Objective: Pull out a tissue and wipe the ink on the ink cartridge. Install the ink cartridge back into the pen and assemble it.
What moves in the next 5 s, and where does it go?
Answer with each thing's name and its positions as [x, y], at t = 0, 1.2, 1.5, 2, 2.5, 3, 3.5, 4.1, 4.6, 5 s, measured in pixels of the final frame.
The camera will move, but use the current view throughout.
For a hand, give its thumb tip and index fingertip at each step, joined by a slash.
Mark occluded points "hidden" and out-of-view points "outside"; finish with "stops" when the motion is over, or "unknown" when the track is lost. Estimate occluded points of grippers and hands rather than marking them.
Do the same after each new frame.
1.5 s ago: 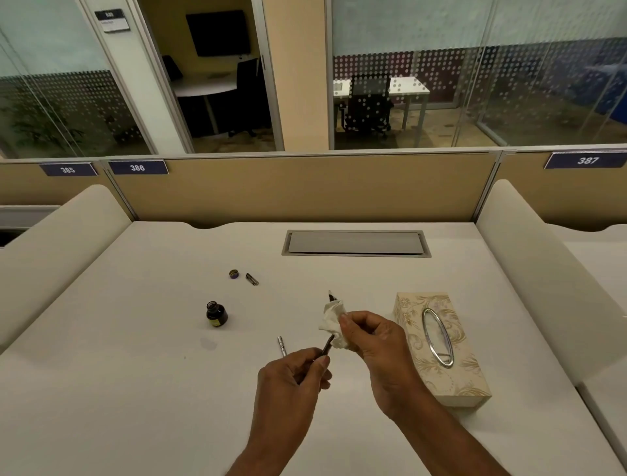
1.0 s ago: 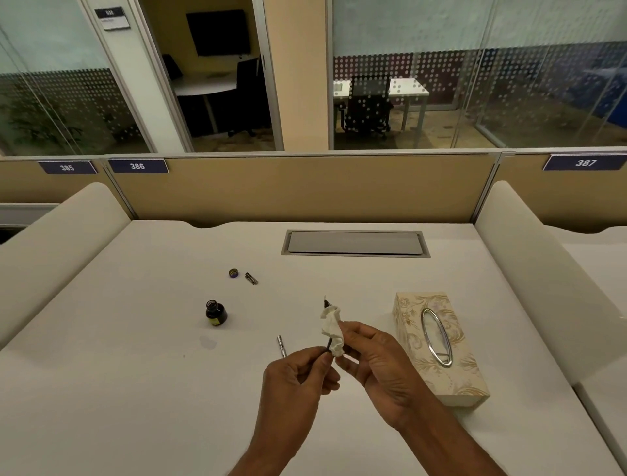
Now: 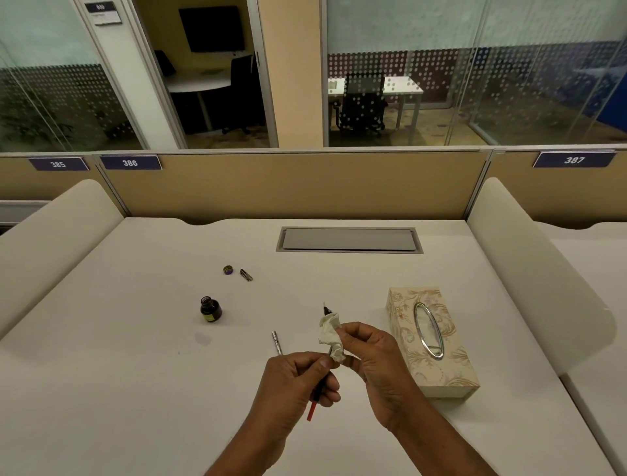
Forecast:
crumpled white tissue: [331, 334] [340, 333] [341, 333] [303, 361] [233, 380] [225, 386] [231, 373] [220, 344] [225, 340] [231, 348]
pen nib section with red-tipped ink cartridge: [319, 387] [320, 390] [312, 382] [271, 352] [240, 345] [228, 355] [228, 348] [224, 318] [231, 307] [241, 305]
silver patterned pen barrel: [277, 344] [277, 344] [277, 344] [277, 344] [277, 344] [277, 344] [277, 344] [260, 338] [259, 333] [259, 324]
left hand: [327, 357]/[341, 364] [324, 368]/[337, 378] [313, 362]/[327, 369] [266, 342]/[279, 335] [236, 335]/[250, 327] [225, 343]/[238, 339] [226, 339]/[236, 334] [222, 310]/[233, 309] [228, 300]/[239, 299] [241, 308]/[255, 305]
right hand: [338, 331]/[330, 338] [346, 333]/[339, 335] [348, 334]/[342, 335] [317, 356]/[312, 361] [242, 372]/[237, 371] [225, 385]/[233, 389] [273, 347]/[277, 359] [260, 345]/[259, 348] [256, 337]/[255, 336] [256, 325]/[251, 321]

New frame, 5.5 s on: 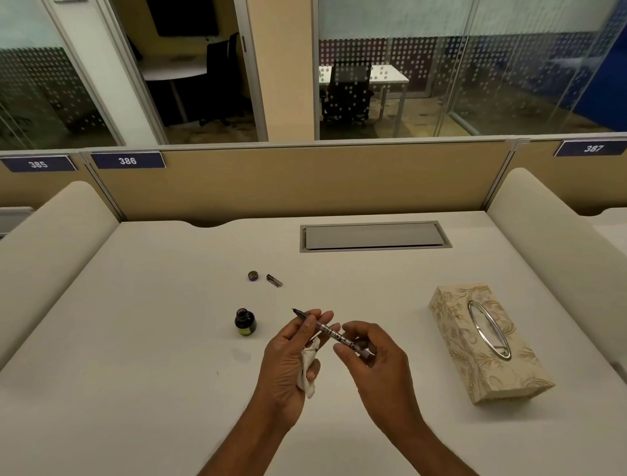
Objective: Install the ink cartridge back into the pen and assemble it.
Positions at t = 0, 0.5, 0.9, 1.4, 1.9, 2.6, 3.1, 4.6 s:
crumpled white tissue: [308, 368] [307, 370] [305, 370] [305, 371] [305, 375] [303, 380] [303, 385] [306, 394]
pen nib section with red-tipped ink cartridge: [315, 323] [313, 323] [313, 324] [312, 324] [313, 327] [318, 338] [320, 343] [325, 355]
silver patterned pen barrel: [347, 343] [345, 336] [345, 339] [341, 340] [342, 345] [341, 363] [340, 366] [341, 384]
left hand: [314, 321]/[323, 313] [312, 325]/[323, 312] [310, 327]/[321, 312] [308, 326]/[319, 312] [313, 329]/[323, 317] [317, 335]/[331, 327] [319, 340]/[333, 332] [324, 349]/[335, 344]
right hand: [338, 345]/[341, 331] [348, 338]/[347, 330] [342, 341]/[344, 327] [334, 342]/[336, 333] [332, 344]/[333, 335] [338, 353]/[329, 357] [334, 365]/[338, 371] [332, 375]/[334, 375]

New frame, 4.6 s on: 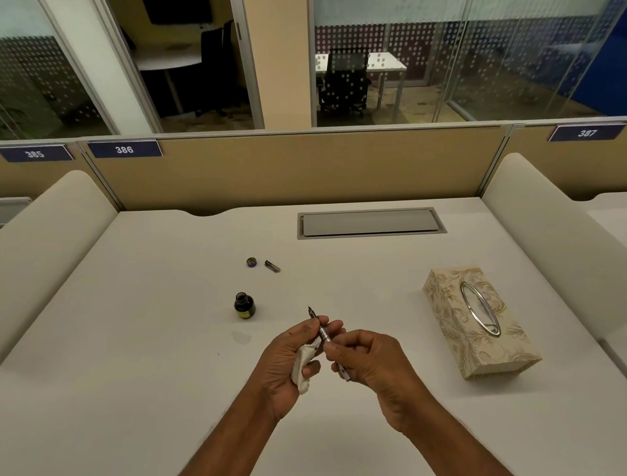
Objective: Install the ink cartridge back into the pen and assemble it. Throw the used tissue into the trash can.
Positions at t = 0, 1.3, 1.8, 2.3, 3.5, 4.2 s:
crumpled white tissue: [303, 366] [268, 363] [253, 367] [249, 364] [274, 405] outside
pen nib section with red-tipped ink cartridge: [320, 328] [298, 322] [296, 323] [294, 324] stops
silver patterned pen barrel: [336, 356] [304, 349] [299, 336] [298, 336] [298, 344] [298, 344]
left hand: [319, 325]/[331, 320] [278, 323]/[285, 328] [255, 333]/[264, 336] [252, 331]/[261, 333] [268, 366]/[282, 370] [314, 460]/[348, 458]
right hand: [327, 347]/[329, 348] [298, 335]/[297, 341] [296, 331]/[298, 338] [296, 333]/[298, 340] [308, 366]/[316, 361] outside

